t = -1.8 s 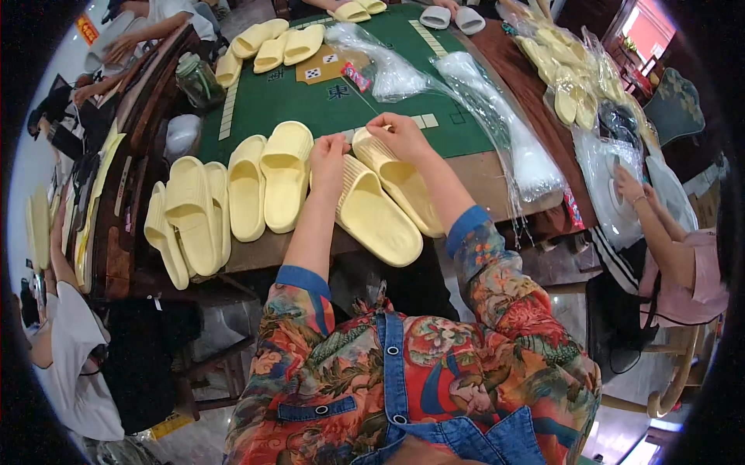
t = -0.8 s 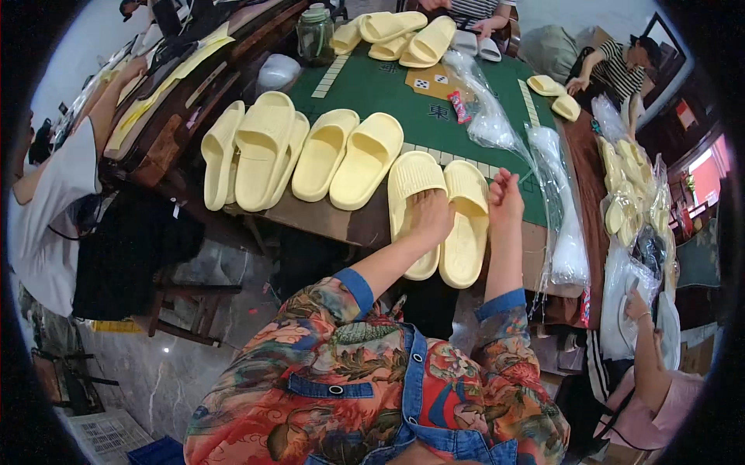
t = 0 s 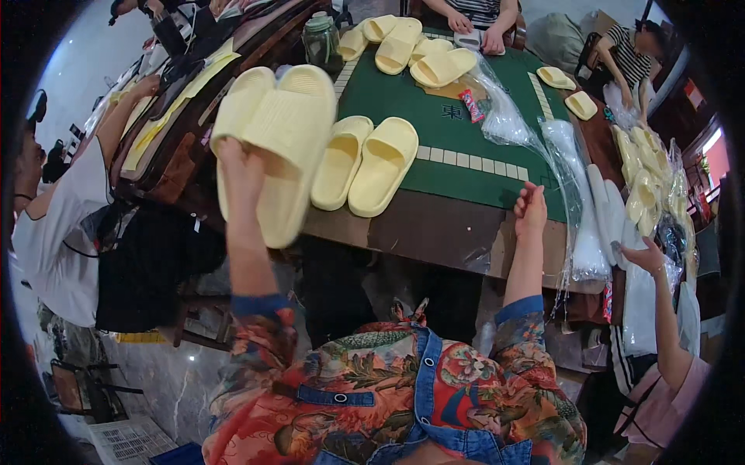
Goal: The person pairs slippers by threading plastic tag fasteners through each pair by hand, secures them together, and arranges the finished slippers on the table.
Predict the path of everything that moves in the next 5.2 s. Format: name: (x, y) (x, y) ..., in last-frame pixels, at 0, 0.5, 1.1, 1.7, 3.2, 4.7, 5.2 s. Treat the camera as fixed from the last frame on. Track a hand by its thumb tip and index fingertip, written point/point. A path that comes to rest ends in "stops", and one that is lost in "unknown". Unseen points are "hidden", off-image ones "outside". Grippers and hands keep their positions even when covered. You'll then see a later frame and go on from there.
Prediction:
pair of yellow slippers: (274, 145) (269, 133) (254, 139) (264, 138) stops
pair of gray slippers: (608, 212) (608, 212) (608, 212) (603, 211) (467, 210) (460, 226) (456, 225)
thin plastic tag fastener: hidden hidden hidden hidden hidden (486, 150) (466, 158)
left hand: (255, 149)/(249, 125) (258, 127)/(263, 125) (239, 128)/(232, 122) (320, 184)/(318, 181) (421, 241)/(416, 216) (455, 211)/(456, 204) (449, 181)/(440, 175)
right hand: (543, 185)/(527, 183) (540, 190)/(525, 189) (548, 180)/(531, 182) (610, 239)/(628, 235) (537, 177)/(541, 161) (496, 165)/(499, 165) (481, 165)/(482, 164)

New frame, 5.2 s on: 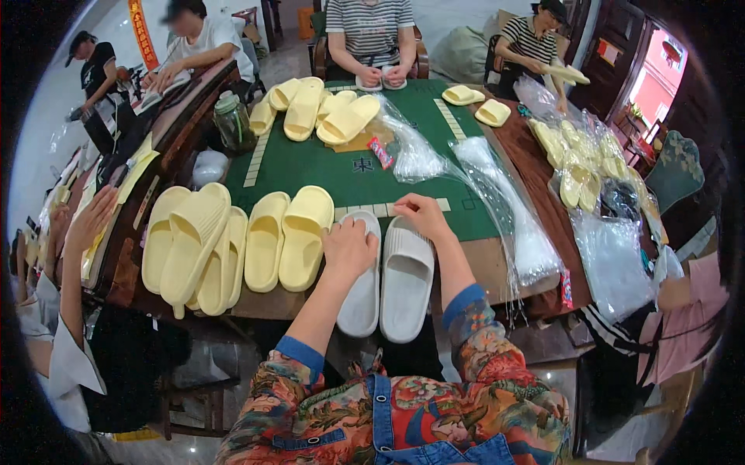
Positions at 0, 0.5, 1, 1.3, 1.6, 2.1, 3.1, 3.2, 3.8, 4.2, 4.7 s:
thin plastic tag fastener: (382, 207) (382, 202) (386, 199) (379, 217) (375, 200) (373, 196) (366, 200) (367, 201) (375, 208) (375, 208) (379, 233)
left hand: (368, 235)/(359, 232) (370, 197)/(371, 203) (371, 201)/(374, 207) (363, 197)/(368, 203) (361, 202)/(361, 205) (380, 211)/(378, 210) (382, 209)/(381, 210) (377, 207)/(375, 208) (381, 210)/(382, 212) (384, 212)/(384, 213) (361, 287)/(353, 282)
right hand: (397, 210)/(399, 208) (397, 207)/(397, 206) (404, 199)/(407, 201) (389, 222)/(394, 221) (398, 211)/(399, 210) stops

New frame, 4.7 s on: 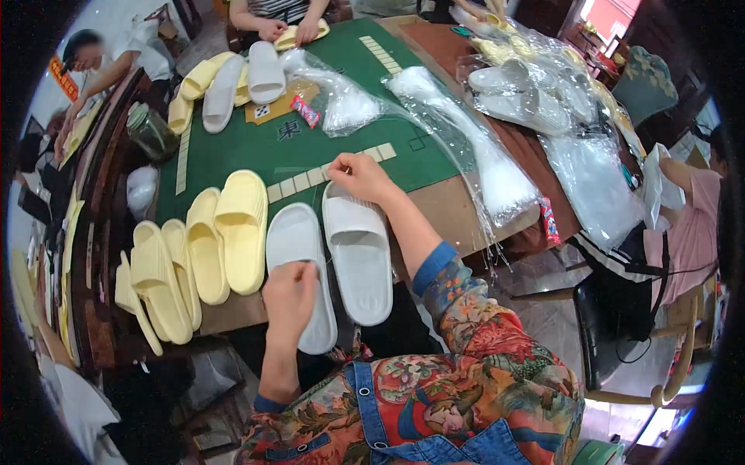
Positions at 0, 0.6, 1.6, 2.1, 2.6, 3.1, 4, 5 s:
pair of gray slippers: (329, 262) (339, 250) (335, 254) (334, 254) (336, 255) (335, 259) (340, 260) (342, 262)
thin plastic tag fastener: (320, 203) (331, 196) (326, 198) (324, 208) (312, 221) (309, 223) (331, 219) (334, 218)
left hand: (314, 271)/(304, 267) (342, 235)/(324, 224) (348, 239)/(320, 227) (345, 239)/(320, 228) (343, 243)/(328, 230) (314, 236)/(319, 238) (330, 233)/(335, 222) (332, 233)/(319, 205)
right hand: (332, 175)/(334, 172) (337, 176)/(339, 176) (331, 174)/(331, 175) (325, 200)/(331, 197) (318, 222)/(316, 217) (316, 226)/(319, 219) (336, 231)/(337, 213) (338, 219)/(345, 219)

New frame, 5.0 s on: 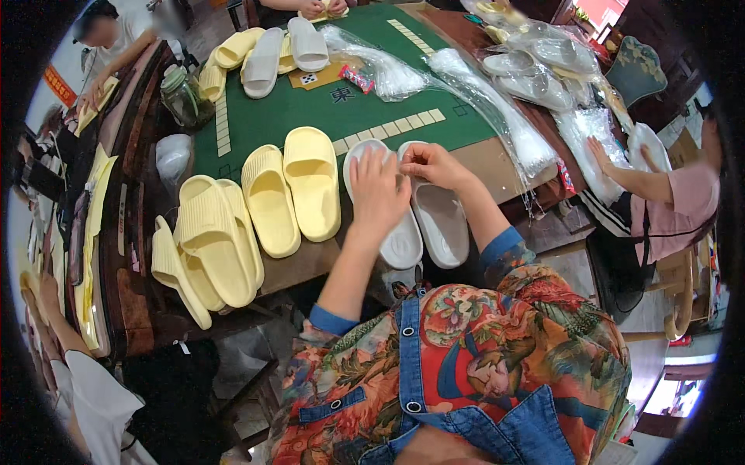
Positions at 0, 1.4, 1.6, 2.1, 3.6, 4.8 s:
pair of gray slippers: (410, 206) (401, 196) (383, 196) (280, 193) (276, 203) (235, 208)
thin plastic tag fastener: hidden hidden (447, 171) (410, 160) (398, 170) (395, 174)
left hand: (404, 178)/(392, 153) (406, 194)/(389, 184) (394, 200)/(387, 184) (274, 184)/(261, 185) (188, 276)/(171, 265) (234, 205)/(218, 202)
right hand: (402, 169)/(407, 169) (420, 182)/(419, 161) (459, 149)/(453, 152) (432, 158)/(430, 165) (423, 164)/(427, 169) (419, 170)/(424, 172)

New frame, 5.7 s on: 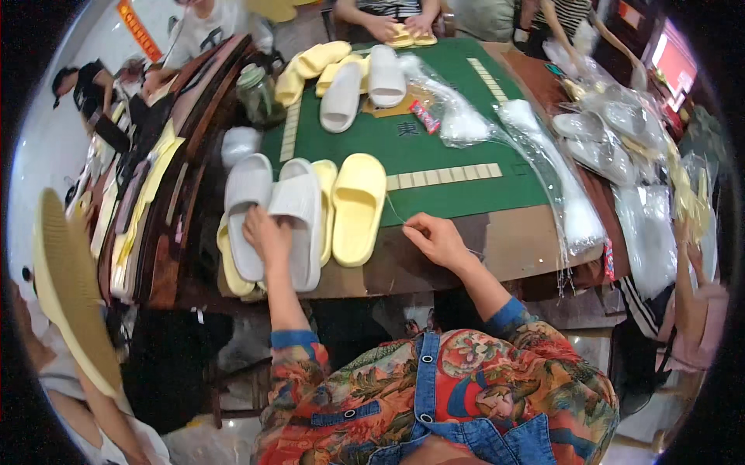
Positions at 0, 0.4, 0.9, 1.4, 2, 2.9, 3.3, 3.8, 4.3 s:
pair of gray slippers: (275, 221) (275, 213) (275, 219) (275, 219) (275, 219) (239, 236) stops
pair of yellow slippers: (347, 209) (347, 209) (347, 209) (345, 200) (356, 211) (341, 214) (341, 214) (400, 219) (414, 218)
thin plastic tag fastener: (399, 217) (441, 224) (445, 236) (427, 220) (437, 214) (432, 211) (435, 212) (468, 181) (426, 215)
left hand: (276, 219)/(260, 209) (268, 225)/(249, 210) (423, 242)/(427, 237) (385, 217)/(382, 208) (346, 217)/(333, 203) (231, 225)/(217, 220) (231, 252)/(219, 246) (394, 199)/(381, 194) (409, 222)/(405, 220)
right hand: (408, 230)/(410, 226) (462, 231)/(462, 231) (458, 241)/(459, 242) (452, 229)/(456, 229) (461, 225)/(464, 226) (458, 222)/(460, 224) (458, 222)/(462, 224) (482, 210)/(478, 211) (432, 213)/(435, 199)

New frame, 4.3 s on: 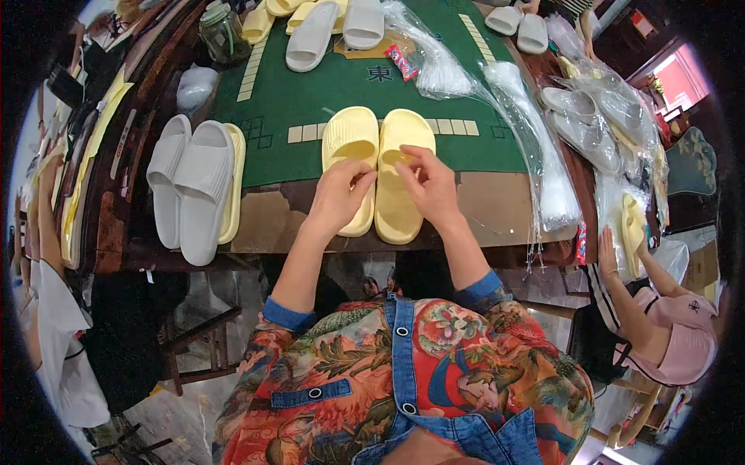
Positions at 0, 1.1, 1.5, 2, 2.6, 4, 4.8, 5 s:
pair of yellow slippers: (378, 172) (376, 182) (381, 186) (384, 187) (391, 191) (361, 189) (294, 167) (276, 171)
thin plastic tag fastener: (392, 170) (391, 150) (368, 148) (385, 170) (390, 171) (440, 149) (421, 188) hidden
left hand: (372, 175)/(367, 172) (387, 141)/(382, 136) (389, 166)/(387, 152) (395, 199)/(380, 184) (395, 188)/(380, 175) (365, 177)/(350, 177) (288, 162)/(275, 165) (271, 160)/(257, 156)
right hand: (399, 168)/(404, 153) (406, 159)/(409, 150) (397, 160)/(399, 154) (390, 176)/(391, 170) (393, 172)/(399, 157) (454, 164)/(452, 168) (463, 191)/(465, 187) (551, 177)/(559, 169)

